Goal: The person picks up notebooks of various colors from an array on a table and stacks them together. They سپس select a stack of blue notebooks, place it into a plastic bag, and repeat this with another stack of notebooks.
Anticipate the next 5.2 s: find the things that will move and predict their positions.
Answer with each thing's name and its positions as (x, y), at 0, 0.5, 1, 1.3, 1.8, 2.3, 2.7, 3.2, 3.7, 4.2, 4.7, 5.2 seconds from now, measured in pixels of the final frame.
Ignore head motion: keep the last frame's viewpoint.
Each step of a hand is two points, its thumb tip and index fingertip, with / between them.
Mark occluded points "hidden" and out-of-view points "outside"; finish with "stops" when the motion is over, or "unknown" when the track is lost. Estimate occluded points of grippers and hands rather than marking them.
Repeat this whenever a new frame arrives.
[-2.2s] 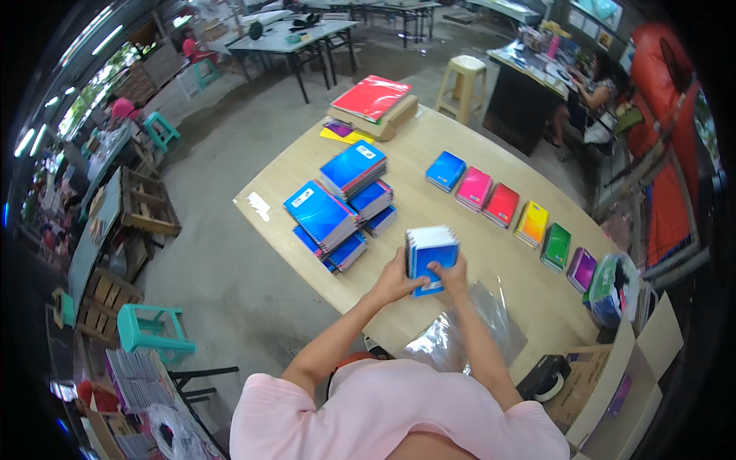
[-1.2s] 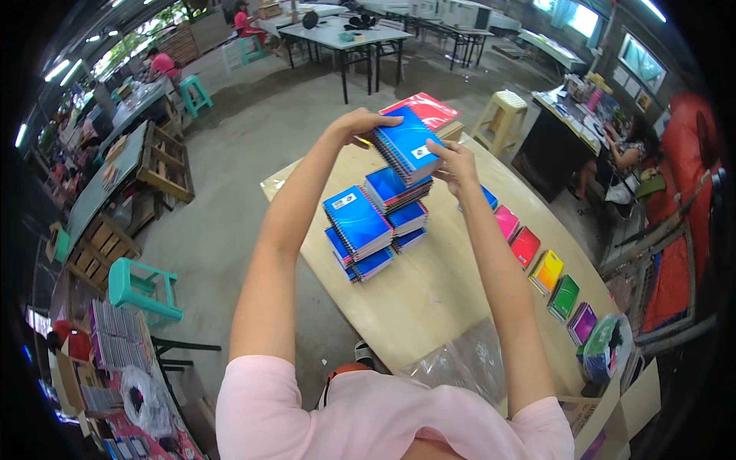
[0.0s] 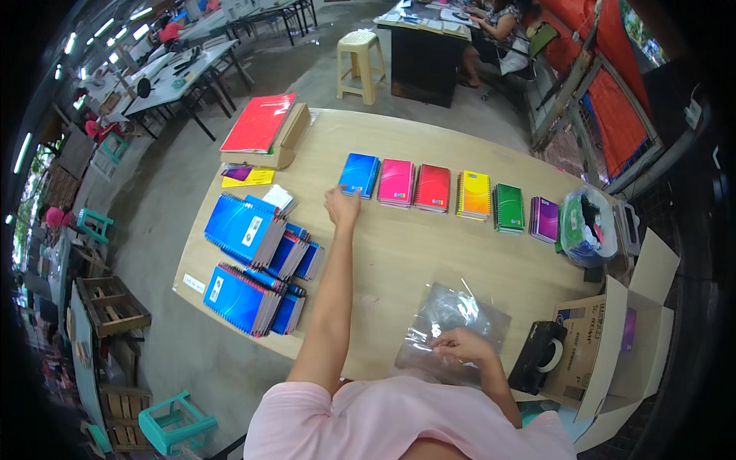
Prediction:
blue spiral notebook: (359, 174) (364, 166) (361, 236) (365, 237) (375, 237) (382, 227) hidden hidden hidden hidden hidden hidden
pink spiral notebook: (397, 182) (397, 182) (398, 182) (397, 176) (389, 256) (398, 248) (420, 249) (424, 242) hidden hidden hidden hidden
red spiral notebook: (432, 186) (432, 186) (432, 186) (432, 186) (431, 185) (425, 199) (402, 258) (406, 252) (435, 290) (445, 281) hidden hidden
yellow spiral notebook: (474, 193) (474, 193) (474, 193) (474, 193) (474, 193) (474, 193) (474, 193) (483, 196) (429, 261) (424, 273) (438, 257) (418, 256)
green spiral notebook: (508, 207) (508, 207) (508, 207) (508, 207) (508, 207) (508, 207) (508, 207) (508, 207) (508, 207) (508, 205) (438, 290) (414, 288)
left hand: (358, 193)/(345, 187) (356, 171)/(342, 165) (356, 234)/(355, 226) (345, 230)/(366, 227) (383, 250)/(387, 243) (381, 234)/(392, 231) (395, 252)/(402, 246) (402, 247)/(403, 238) (404, 250)/(425, 252) (413, 270)/(423, 268) (424, 278)/(436, 280) (407, 284)/(415, 281)
right hand: (436, 352)/(433, 347) (408, 258)/(411, 252) (396, 205)/(393, 183) (414, 186)/(410, 180) (434, 200)/(438, 183) (437, 224)/(437, 208) (469, 204)/(484, 197) (471, 199)/(479, 190) (456, 266)/(438, 254) (501, 226)/(506, 204) (467, 276)/(452, 266) (534, 226)/(545, 219)

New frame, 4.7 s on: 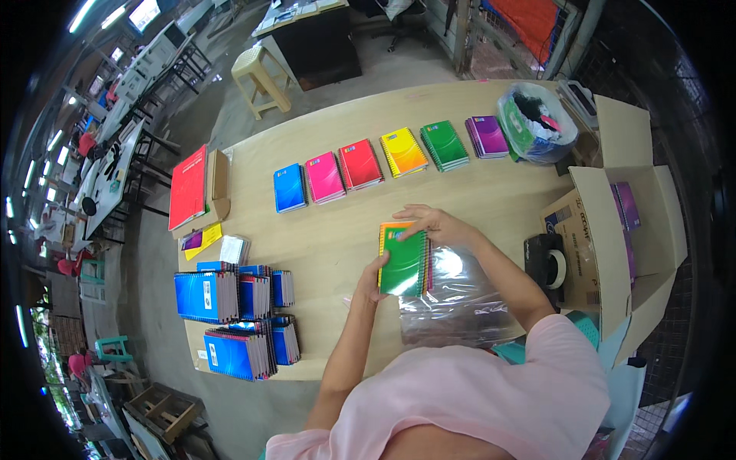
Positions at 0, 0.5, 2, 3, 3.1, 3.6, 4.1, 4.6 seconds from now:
yellow spiral notebook: (389, 229) (373, 236) (395, 275) (377, 259) (378, 255) (387, 236) (387, 244) (386, 247)
green spiral notebook: (404, 260) (385, 268) (375, 285) (360, 269) (359, 274) (390, 282) stops
red spiral notebook: (359, 164) (359, 164) (359, 164) (363, 196) (381, 245) (362, 254) stops
purple spiral notebook: (486, 136) (486, 136) (486, 136) (486, 136) (486, 136) (486, 136) (481, 133) (441, 169)
left hand: (386, 255)/(401, 249) (376, 266)/(384, 259) (365, 287)/(375, 278) (350, 269)/(357, 262) (353, 267)/(363, 259) (365, 264)/(373, 253) (368, 268)/(368, 255) (374, 267)/(367, 252)
right hand: (425, 233)/(404, 233) (479, 148)/(486, 136) (384, 184)/(391, 182) (371, 175)/(367, 170) (364, 213)/(357, 211) (394, 264)/(404, 255) (472, 149)/(479, 136) (465, 177)/(455, 158)

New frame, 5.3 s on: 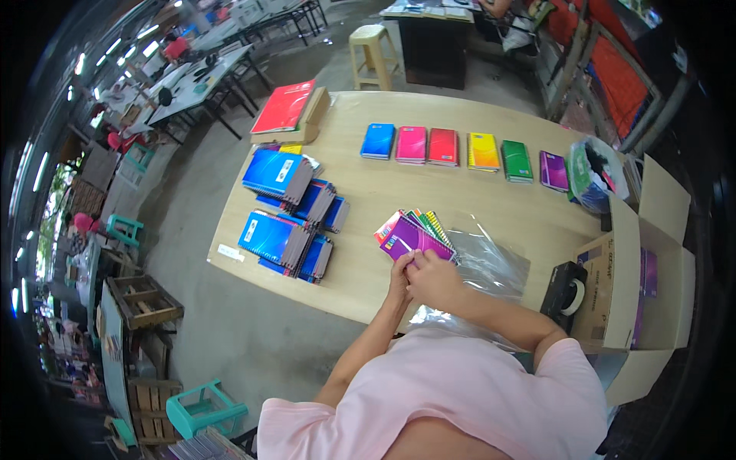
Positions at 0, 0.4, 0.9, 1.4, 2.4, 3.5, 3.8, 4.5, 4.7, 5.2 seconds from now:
blue spiral notebook: hidden (438, 289) (396, 262) (390, 266) (387, 268) (395, 262) (401, 264) (378, 258) (334, 262) (261, 208)
left hand: (404, 253)/(415, 249) (418, 319)/(443, 303) (403, 282)/(376, 242) (397, 291)/(373, 253) (401, 282)/(363, 255) (403, 281)/(379, 256) (405, 287)/(377, 258) (375, 285)/(356, 263) (325, 287)/(316, 268) (242, 230)/(251, 220)
right hand: (412, 286)/(412, 269) (433, 266)/(417, 262) (396, 285)/(403, 239) (392, 285)/(392, 235) (387, 289)/(392, 242) (392, 285)/(402, 249) (396, 285)/(395, 265) (388, 255)/(386, 244) (367, 224)/(357, 220) (288, 167)/(287, 175)

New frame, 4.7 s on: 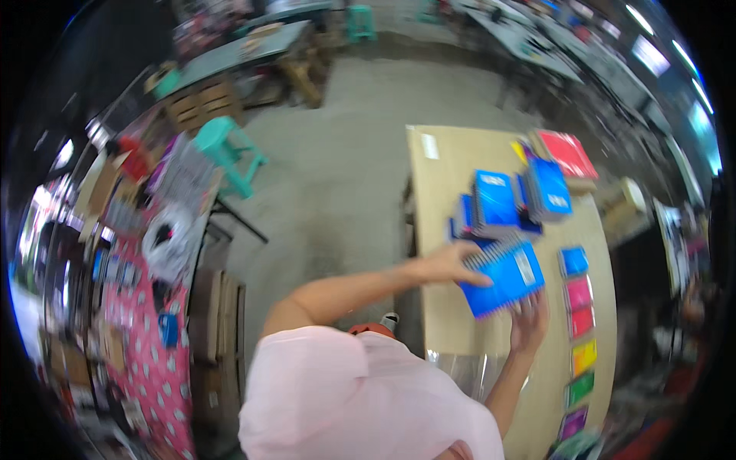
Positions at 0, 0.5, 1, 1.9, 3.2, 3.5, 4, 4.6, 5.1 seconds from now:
blue spiral notebook: (501, 278) (530, 194) (508, 182) (501, 182) stops
blue spiral notebook: (574, 261) (574, 261) (574, 261) (574, 261) (574, 261) (574, 261) (571, 261) (584, 259) (548, 294)
left hand: (487, 283)/(486, 260) (522, 188)/(513, 184) (499, 178)/(497, 172) (490, 167)/(477, 164) (554, 295)/(558, 286) (569, 259)/(574, 257) (567, 257)/(581, 261) (582, 257)/(588, 251) (557, 269)/(560, 280)
right hand: (541, 296)/(533, 281) (569, 209)/(554, 205) (545, 197)/(534, 197) (539, 197)/(528, 208) (532, 382)/(523, 367) (514, 378)/(505, 372) (549, 333)/(546, 330) (573, 291)/(578, 304) (567, 304)/(568, 309)

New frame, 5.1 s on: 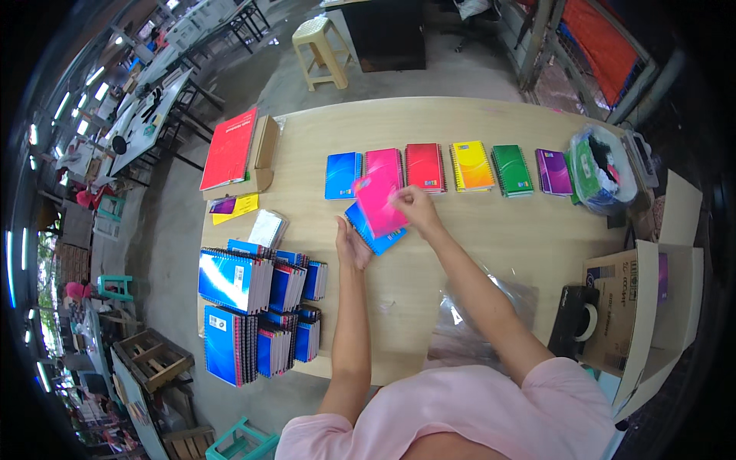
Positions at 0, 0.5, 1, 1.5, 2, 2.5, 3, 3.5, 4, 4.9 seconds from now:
blue spiral notebook: (375, 231) (378, 257) (370, 261) (396, 259) (400, 263) hidden hidden hidden hidden hidden
pink spiral notebook: (381, 200) (383, 233) (379, 241) (418, 248) (421, 253) (437, 241) (439, 236) hidden hidden hidden
red spiral notebook: (424, 167) (423, 164) (435, 157) (394, 222) (399, 228) (403, 226) (407, 224) (411, 222) (407, 218) (380, 245)
yellow spiral notebook: (471, 164) (471, 164) (471, 164) (471, 164) (464, 173) (408, 236) (413, 235) (448, 273) (445, 252) (422, 269)
green spiral notebook: (512, 169) (512, 169) (512, 169) (512, 169) (512, 169) (505, 166) (509, 160) (435, 245) (420, 251) (397, 279)
left hand: (344, 216)/(362, 206) (374, 229)/(377, 220) (366, 235)/(373, 226) (383, 229)/(389, 218) (391, 227)/(396, 216) (412, 236)/(413, 225) (416, 232)/(416, 222) (412, 238)/(429, 231) (417, 246)/(419, 235) (389, 273)/(390, 261)
right hand: (395, 194)/(402, 190) (433, 170)/(452, 164) (446, 168)/(454, 169) (470, 182)/(477, 185) (475, 187)/(475, 185) (508, 176)/(527, 169) (510, 178)/(514, 168) (444, 251)/(442, 236) (521, 175)/(533, 173) (381, 194)/(379, 184)

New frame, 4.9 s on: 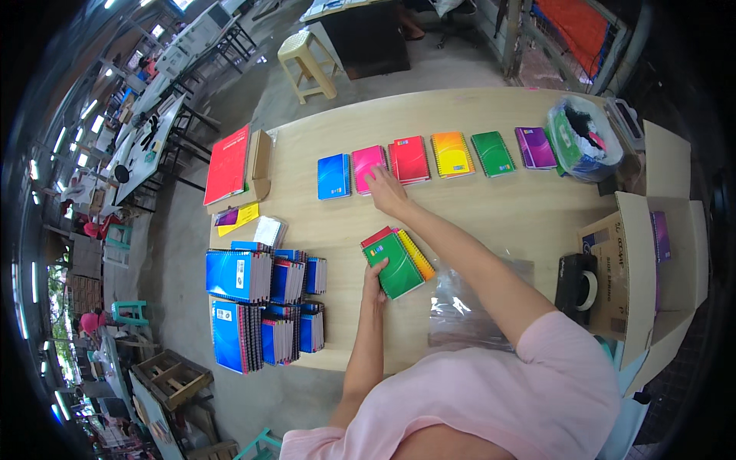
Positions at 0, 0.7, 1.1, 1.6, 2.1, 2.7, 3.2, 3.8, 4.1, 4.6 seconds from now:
yellow spiral notebook: (417, 255) (430, 253) (432, 256) (441, 266) (438, 267) (454, 280) (443, 279) (445, 265) (447, 264) hidden
green spiral notebook: (393, 266) (405, 261) (423, 304) (426, 296) (424, 297) (447, 296) (440, 291) (443, 288) hidden hidden
pink spiral notebook: (369, 167) (408, 225) (414, 270) (415, 264) (411, 266) (425, 244) (413, 245) (401, 245) (390, 265) (379, 316)
yellow spiral notebook: (451, 154) (451, 154) (451, 154) (451, 154) (453, 155) (425, 278) (416, 279) (418, 274) (420, 281) (386, 318)
purple spiral notebook: (535, 147) (535, 147) (535, 147) (535, 147) (535, 147) (535, 147) (524, 143) (509, 153) (464, 261) (410, 337)
left hand: (385, 261)/(387, 251) (386, 247)/(398, 240) (402, 269)/(413, 261) (404, 266)/(411, 259) (403, 267)/(409, 260) (416, 274)/(425, 265) (411, 279)/(418, 270) (414, 270)/(413, 257) (415, 274)/(405, 258) (407, 309)/(416, 293)
right hand: (372, 189)/(369, 180) (433, 231)/(425, 216) (435, 289)/(433, 279) (481, 170)/(488, 155) (449, 182)/(443, 163) (454, 221)/(445, 215) (526, 148)/(541, 141) (523, 156)/(525, 149) (483, 243)/(475, 232) (417, 350)/(415, 319)

